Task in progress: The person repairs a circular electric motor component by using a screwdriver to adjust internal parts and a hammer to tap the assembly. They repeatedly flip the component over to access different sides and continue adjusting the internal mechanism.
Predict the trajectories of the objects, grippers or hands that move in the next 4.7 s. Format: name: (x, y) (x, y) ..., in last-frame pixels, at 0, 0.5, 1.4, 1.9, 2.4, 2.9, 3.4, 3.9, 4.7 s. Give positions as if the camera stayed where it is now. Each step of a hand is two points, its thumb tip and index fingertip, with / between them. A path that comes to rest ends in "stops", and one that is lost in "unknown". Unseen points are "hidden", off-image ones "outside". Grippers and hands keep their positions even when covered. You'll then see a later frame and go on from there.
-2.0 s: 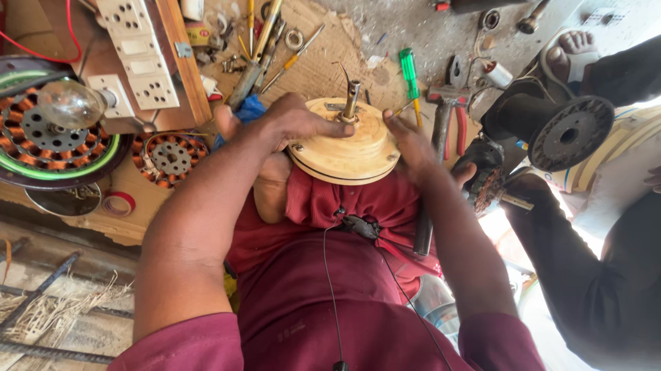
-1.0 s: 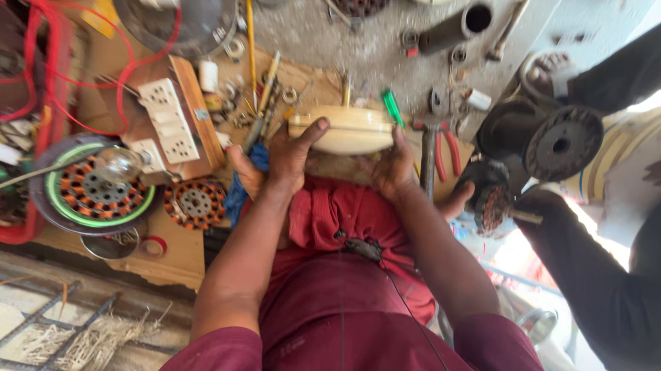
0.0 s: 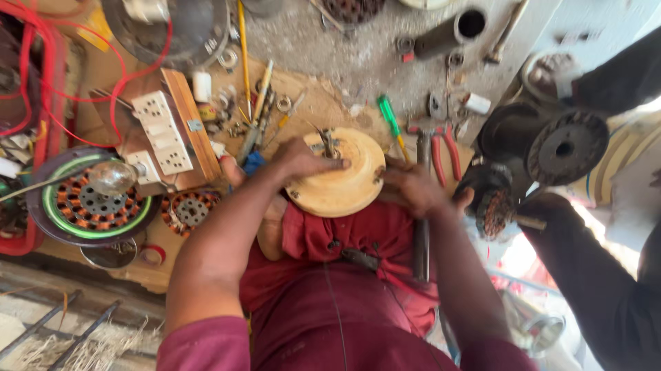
cream motor housing half with shaft and copper stator: (336, 170) (339, 172) (333, 159) (330, 158) (326, 161) (331, 148) (332, 131) (337, 141) (329, 148)
hammer with reddish head and long dark handle: (422, 201) (434, 206) (500, 139) (401, 176) (438, 156) (441, 152) (430, 229) (424, 224) (436, 181)
left hand: (348, 167)/(325, 153) (352, 150)/(321, 131) (346, 150)/(310, 107) (338, 144)/(310, 109) (338, 146)/(301, 104) (337, 136)/(303, 100) (350, 132)/(288, 117) (357, 146)/(320, 86) (349, 145)/(312, 100)
right hand: (390, 173)/(384, 161) (421, 153)/(428, 143) (504, 128)/(483, 125) (391, 172)/(384, 151) (410, 146)/(408, 153) (443, 142)/(454, 100) (432, 188)/(442, 163) (407, 202)/(419, 168) (445, 160)/(416, 160)

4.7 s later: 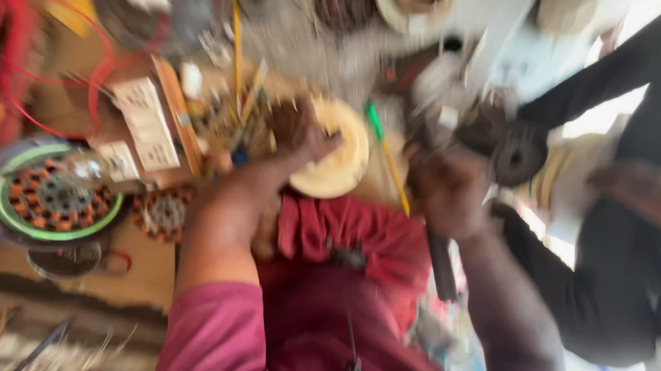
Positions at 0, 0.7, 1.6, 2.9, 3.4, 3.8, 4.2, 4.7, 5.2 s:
cream motor housing half with shaft and copper stator: (324, 146) (326, 156) (321, 159) (337, 132) (331, 149) (326, 141) (328, 147) (328, 158) (326, 155)
cream motor cover with green inner ring: hidden hidden (324, 201) hidden hidden hidden hidden (331, 190) (327, 180)
hammer with reddish head and long dark handle: (434, 180) (419, 202) (418, 241) (434, 240) (417, 200) (435, 151) (424, 156) (426, 203) (423, 198)
left hand: (344, 145)/(310, 98) (340, 145)/(307, 100) (332, 138)/(314, 139) (342, 122)/(321, 110) (349, 138)/(320, 92) (343, 139)/(311, 94) (342, 140)/(313, 101) (332, 138)/(327, 141) (337, 138)/(321, 136)
right hand: (443, 162)/(415, 160) (390, 166)/(392, 143) (417, 195)/(422, 172) (417, 203)/(432, 173) (385, 165)/(388, 155) (403, 154)/(411, 139) (402, 149)/(398, 152) (409, 176)/(420, 150) (367, 179)/(390, 144)

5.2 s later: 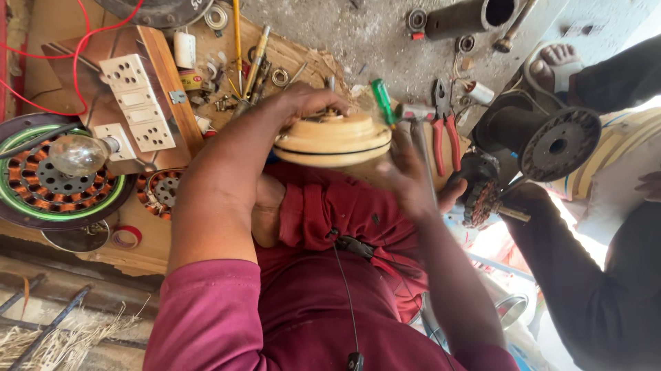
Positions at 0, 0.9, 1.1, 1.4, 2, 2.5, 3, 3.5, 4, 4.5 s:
cream motor housing half with shaft and copper stator: (333, 131) (358, 115) (349, 111) (362, 109) (374, 77) (374, 77) (374, 77) (388, 73) (402, 107) (429, 157)
cream motor cover with green inner ring: (333, 158) (353, 138) (346, 133) (358, 137) (345, 154) (342, 193) (265, 89) (292, 15) (300, 24) (302, 56)
left hand: (346, 113)/(329, 110) (331, 124)/(312, 100) (336, 117)/(313, 97) (338, 131)/(321, 100) (323, 135)/(310, 117) (323, 206)/(312, 160) (237, 111)/(240, 106) (276, 32)/(274, 34) (284, 46)/(285, 39) (288, 89)/(286, 91)
right hand: (376, 159)/(404, 121) (413, 137)/(392, 120) (408, 130)/(388, 121) (420, 133)/(401, 116) (385, 150)/(381, 135) (385, 215)/(400, 157) (402, 176)/(397, 163) (445, 66)/(445, 59) (468, 91)/(445, 117) (505, 153)/(462, 138)

